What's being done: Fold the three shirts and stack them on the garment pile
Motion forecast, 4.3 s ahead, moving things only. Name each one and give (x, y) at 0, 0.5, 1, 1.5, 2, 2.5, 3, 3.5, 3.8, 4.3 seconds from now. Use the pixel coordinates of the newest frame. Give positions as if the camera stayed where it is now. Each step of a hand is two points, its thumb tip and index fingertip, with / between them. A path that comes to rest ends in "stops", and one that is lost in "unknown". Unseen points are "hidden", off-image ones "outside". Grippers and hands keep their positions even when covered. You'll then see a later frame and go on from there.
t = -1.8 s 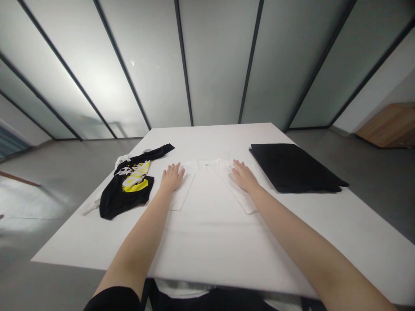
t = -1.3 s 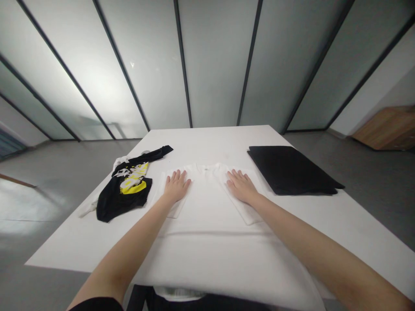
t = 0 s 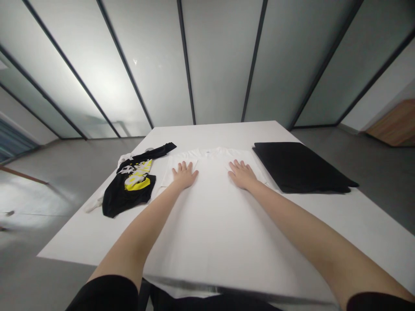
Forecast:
white T-shirt: (213, 203) (213, 199) (213, 201) (214, 202) (213, 196) (214, 189) stops
left hand: (196, 172)/(190, 163) (189, 161)/(189, 160) (180, 162)/(183, 165) (184, 184)/(177, 175) (185, 176)/(177, 167) (184, 163)/(178, 157) (184, 165)/(182, 160) (183, 166)/(180, 164) (184, 167)/(177, 162) (184, 174)/(178, 166)
right hand: (230, 172)/(229, 164) (235, 159)/(231, 158) (238, 168)/(237, 164) (242, 182)/(244, 173) (234, 174)/(238, 165) (231, 164)/(235, 157) (241, 158)/(237, 156) (242, 163)/(241, 158) (239, 166)/(243, 158) (240, 179)/(242, 168)

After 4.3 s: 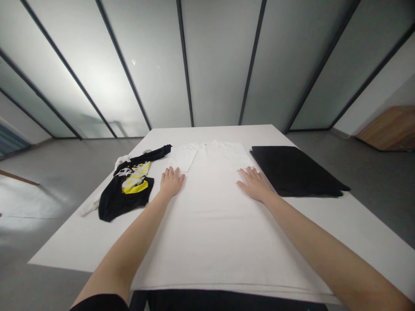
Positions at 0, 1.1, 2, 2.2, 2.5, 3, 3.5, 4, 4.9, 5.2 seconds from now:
white T-shirt: (211, 195) (211, 185) (210, 187) (210, 187) (211, 187) (211, 192) (212, 193) (209, 193) (207, 193) (206, 193)
left hand: (182, 177)/(176, 169) (180, 170)/(175, 163) (177, 172)/(175, 170) (179, 176)/(175, 168) (179, 175)/(175, 170) (176, 180)/(173, 174) (175, 181)/(171, 176) (226, 174)/(224, 171) (245, 174)/(246, 169) (242, 171)/(239, 166)
right hand: (238, 183)/(240, 171) (237, 173)/(237, 165) (246, 190)/(246, 179) (256, 197)/(253, 186) (257, 194)/(252, 188) (265, 196)/(261, 187) (267, 196)/(267, 201) (263, 192)/(263, 189) (244, 195)/(239, 185) (243, 201)/(236, 188)

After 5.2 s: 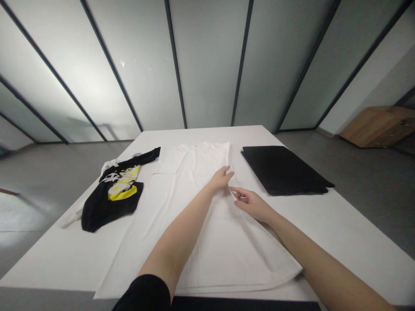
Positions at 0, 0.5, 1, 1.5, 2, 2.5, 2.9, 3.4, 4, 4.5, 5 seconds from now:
white T-shirt: (198, 196) (190, 199) (187, 198) (185, 199) (184, 199) (185, 199) (185, 198) (186, 190) stops
left hand: (233, 172)/(231, 167) (212, 165)/(210, 168) (215, 167)/(213, 171) (210, 168)/(211, 165) (199, 172)/(204, 167) (200, 172)/(204, 168) (201, 172)/(204, 168) (200, 168)/(203, 163) stops
right hand: (234, 203)/(227, 189) (230, 213)/(221, 210) (238, 227)/(230, 234) (215, 225)/(207, 229) (210, 232)/(199, 236) (213, 258)/(204, 255) (211, 251)/(204, 250) (210, 234)/(204, 237) (212, 243)/(208, 246) (205, 233)/(193, 229) (198, 270)/(186, 235)

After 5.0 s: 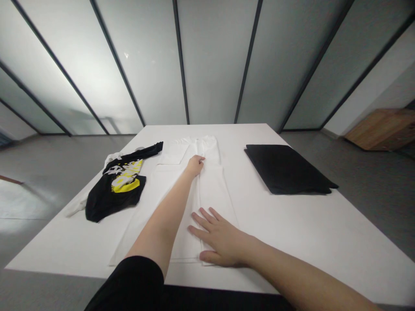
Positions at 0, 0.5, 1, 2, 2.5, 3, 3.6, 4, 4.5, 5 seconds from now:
left hand: (199, 163)/(205, 159) (199, 162)/(205, 160) (199, 160)/(205, 158) (226, 178)/(222, 167) (223, 182)/(225, 179) (226, 176)/(225, 167) (218, 170)/(220, 165) (221, 169)/(221, 164) (221, 169)/(221, 164) (227, 173)/(224, 172)
right hand: (199, 263)/(187, 229) (207, 270)/(189, 232) (209, 264)/(204, 254) (219, 199)/(221, 210) (221, 202)/(224, 212) (213, 219)/(216, 198) (219, 187)/(219, 180) (216, 215)/(219, 192) (224, 286)/(208, 286) (236, 187)/(229, 195)

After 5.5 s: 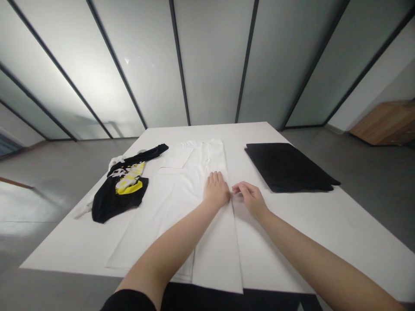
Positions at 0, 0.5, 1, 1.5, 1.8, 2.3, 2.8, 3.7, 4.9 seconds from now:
white T-shirt: (189, 194) (187, 207) stops
left hand: (225, 183)/(219, 172) (227, 209)/(219, 192) (229, 213)/(219, 196) (228, 228)/(220, 204) (229, 224)/(220, 203) (227, 218)/(222, 206) (227, 218)/(220, 199) (227, 221)/(221, 201) (226, 222)/(220, 211)
right hand: (238, 182)/(232, 191) (219, 189)/(210, 184) (217, 174)/(213, 165) (219, 174)/(216, 167) (218, 164)/(220, 156) (221, 155)/(222, 155) (216, 154)/(216, 151) (217, 162)/(224, 153) (216, 170)/(222, 160)

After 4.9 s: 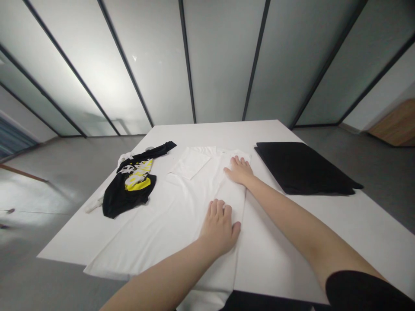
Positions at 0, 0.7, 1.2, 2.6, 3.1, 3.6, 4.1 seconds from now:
white T-shirt: (194, 207) (194, 208) (194, 208) (199, 189) (199, 190) (208, 175) (209, 175)
left hand: (237, 223)/(230, 211) (234, 217)/(223, 199) (234, 218)/(222, 196) (226, 209)/(218, 190) (234, 220)/(222, 198) (213, 198)/(208, 184) (215, 195)/(204, 182)
right hand: (225, 169)/(231, 159) (231, 169)/(229, 164) (221, 183)/(224, 174) (220, 157)/(220, 152) (217, 174)/(219, 166) (222, 162)/(220, 155) (224, 167)/(221, 164)

